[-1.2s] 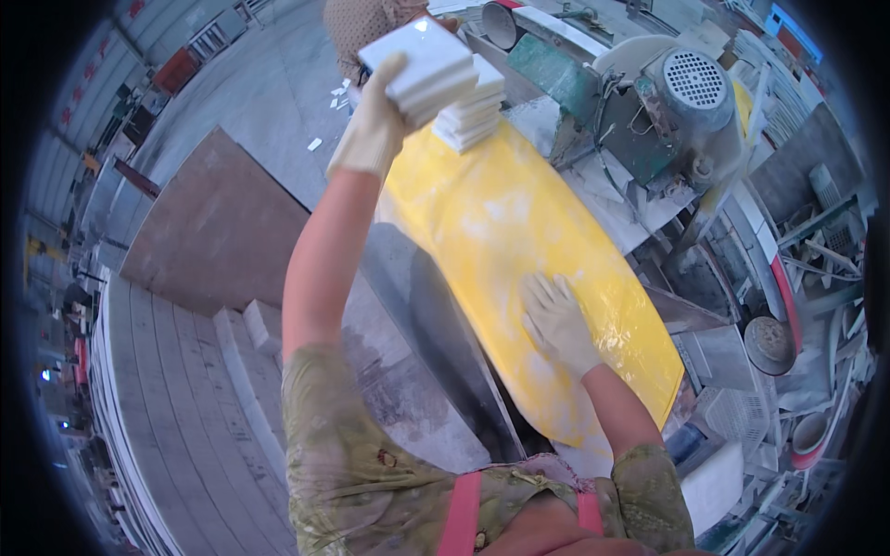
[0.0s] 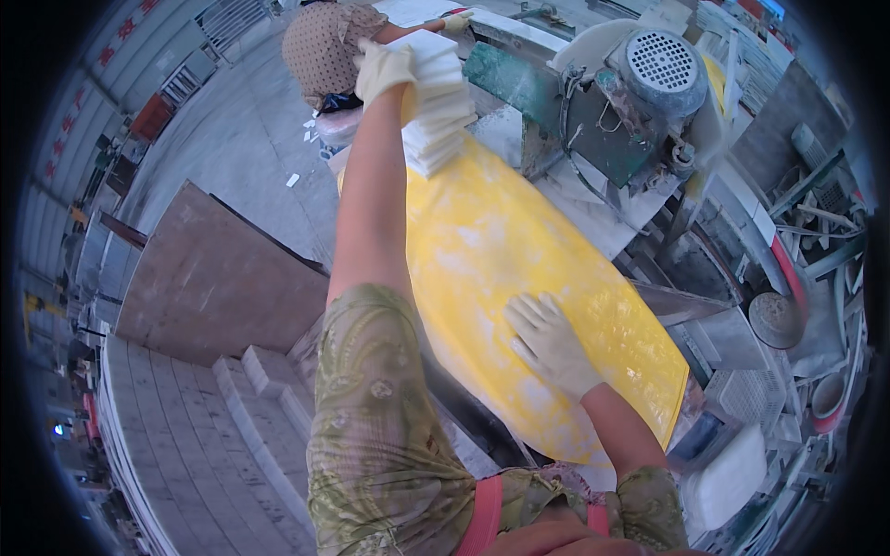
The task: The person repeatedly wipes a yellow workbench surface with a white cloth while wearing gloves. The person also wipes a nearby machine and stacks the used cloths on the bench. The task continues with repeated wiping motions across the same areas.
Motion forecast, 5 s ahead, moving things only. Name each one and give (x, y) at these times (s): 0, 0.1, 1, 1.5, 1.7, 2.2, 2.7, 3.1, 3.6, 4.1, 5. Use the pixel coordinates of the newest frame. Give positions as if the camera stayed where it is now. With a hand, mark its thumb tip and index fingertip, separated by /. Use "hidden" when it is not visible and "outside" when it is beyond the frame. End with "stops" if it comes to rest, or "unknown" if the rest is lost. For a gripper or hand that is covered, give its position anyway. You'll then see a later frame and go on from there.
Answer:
left hand: (416, 45)/(388, 39) (442, 57)/(424, 20) (487, 103)/(500, 87) (483, 123)/(478, 117) (488, 104)/(489, 97) (486, 103)/(481, 100) (459, 86)/(459, 55) (437, 76)/(418, 50) (406, 60)/(394, 34) (533, 445)/(537, 424) (670, 425)/(668, 406)
right hand: (516, 340)/(514, 311) (517, 342)/(514, 313) (516, 338)/(512, 310) (520, 337)/(514, 309) (520, 336)/(515, 309) (521, 338)/(516, 308) (520, 337)/(515, 310) (518, 336)/(514, 308) (511, 333)/(507, 307) (513, 333)/(508, 304) (779, 371)/(778, 366)

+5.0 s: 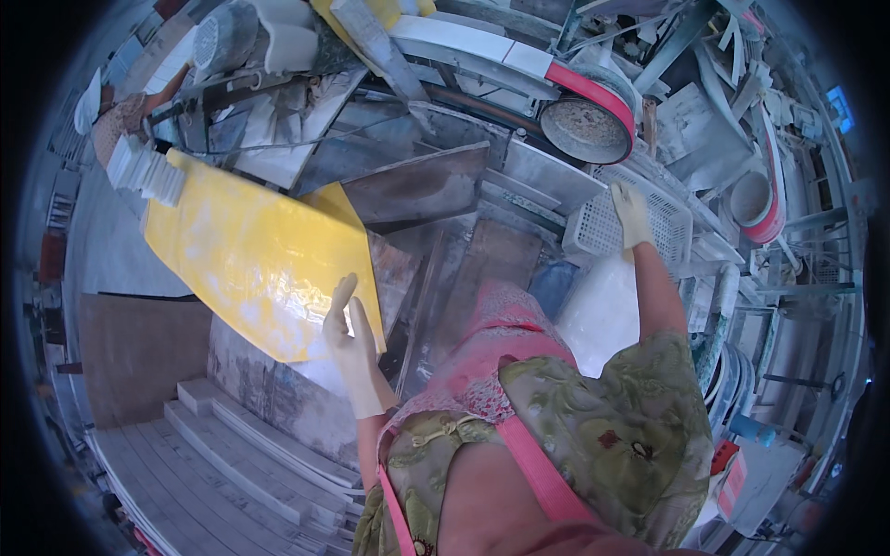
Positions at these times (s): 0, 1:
left hand: (351, 299)/(349, 282) (406, 165)/(406, 161)
right hand: (611, 184)/(611, 180) (517, 70)/(497, 48)

